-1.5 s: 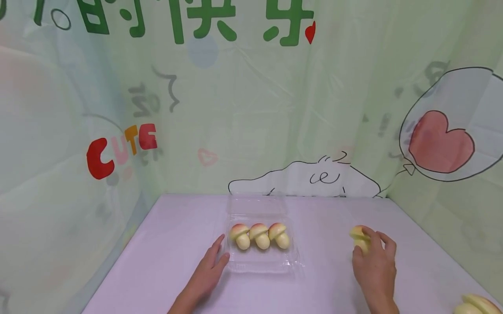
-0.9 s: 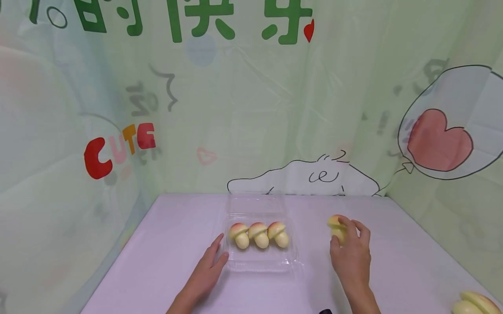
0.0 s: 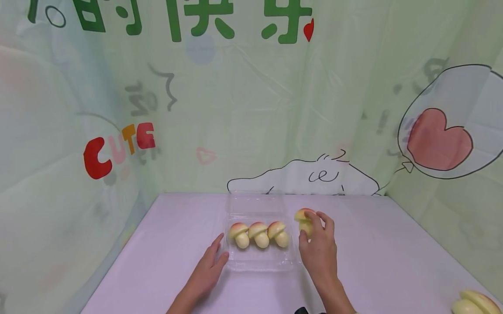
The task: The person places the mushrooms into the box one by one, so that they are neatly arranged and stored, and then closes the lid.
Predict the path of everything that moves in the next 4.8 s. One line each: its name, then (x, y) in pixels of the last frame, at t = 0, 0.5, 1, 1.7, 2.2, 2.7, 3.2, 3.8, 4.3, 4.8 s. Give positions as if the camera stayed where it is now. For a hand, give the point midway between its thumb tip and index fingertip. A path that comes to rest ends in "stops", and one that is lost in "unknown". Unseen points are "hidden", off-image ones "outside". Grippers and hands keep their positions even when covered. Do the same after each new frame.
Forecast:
cream toy mushroom with pink cap: (306, 221) (287, 227) (272, 233) (254, 242) (253, 246) (253, 250) stops
right hand: (315, 221) (296, 228) (282, 235) (264, 244) (265, 244) (265, 246) (265, 247) (267, 247) (271, 246) (277, 246)

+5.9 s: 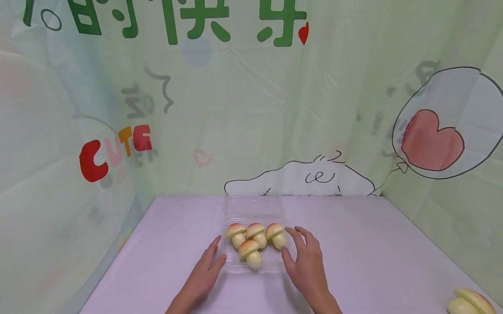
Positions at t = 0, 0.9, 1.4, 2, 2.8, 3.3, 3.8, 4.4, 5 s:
right hand: (296, 238) (323, 237) (340, 238) (362, 240) (384, 245) (397, 249) (418, 256) (435, 268) (455, 285)

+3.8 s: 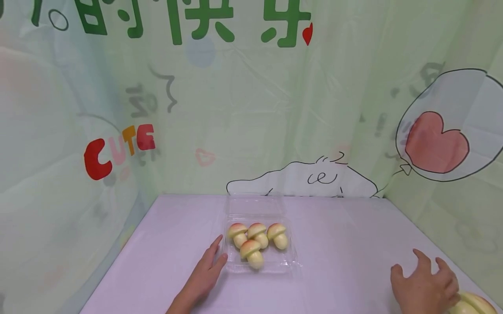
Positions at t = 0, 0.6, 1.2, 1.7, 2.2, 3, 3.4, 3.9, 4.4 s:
cream toy mushroom with pink cap: (474, 305) (474, 305) hidden hidden (468, 299) (458, 291) (453, 288) (446, 281) (430, 272)
right hand: (420, 259) (437, 271) (458, 289) unknown

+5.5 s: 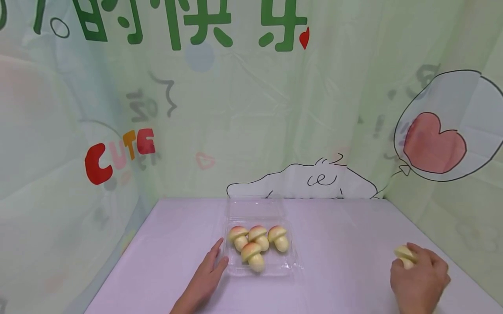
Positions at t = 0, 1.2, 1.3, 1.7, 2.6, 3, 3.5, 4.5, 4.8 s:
cream toy mushroom with pink cap: (406, 257) (361, 248) (356, 246) (345, 243) (323, 239) (314, 239) (298, 239) (278, 247) (275, 250)
right hand: (417, 253) (371, 244) (367, 243) (353, 239) (333, 236) (324, 236) (306, 238) (287, 247) (284, 249)

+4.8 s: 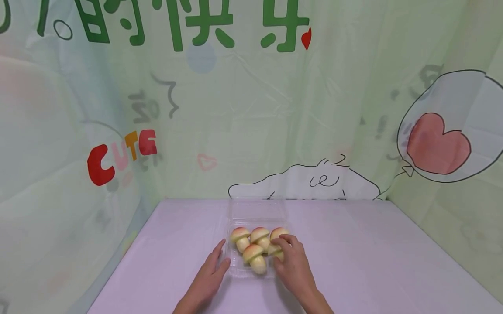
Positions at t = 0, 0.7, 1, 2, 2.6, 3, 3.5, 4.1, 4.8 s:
right hand: (286, 250) (284, 253) (284, 254) (281, 253) (293, 241) (302, 232) (306, 224) (304, 220) (301, 218)

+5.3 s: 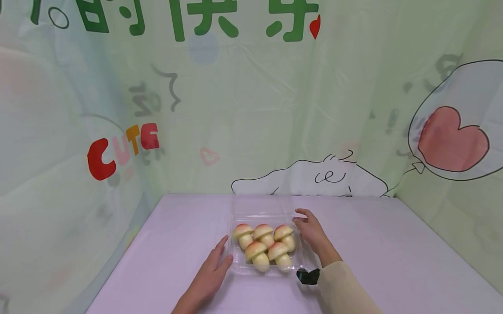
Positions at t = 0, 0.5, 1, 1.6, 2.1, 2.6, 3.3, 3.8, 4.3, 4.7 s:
clear plastic box with hinged lid: (264, 235) (265, 231) (265, 232) (264, 242) (265, 245) stops
right hand: (307, 214) (307, 215) (307, 218) (309, 221) (313, 222) (311, 227) (314, 235) (315, 241) (317, 255) (317, 256)

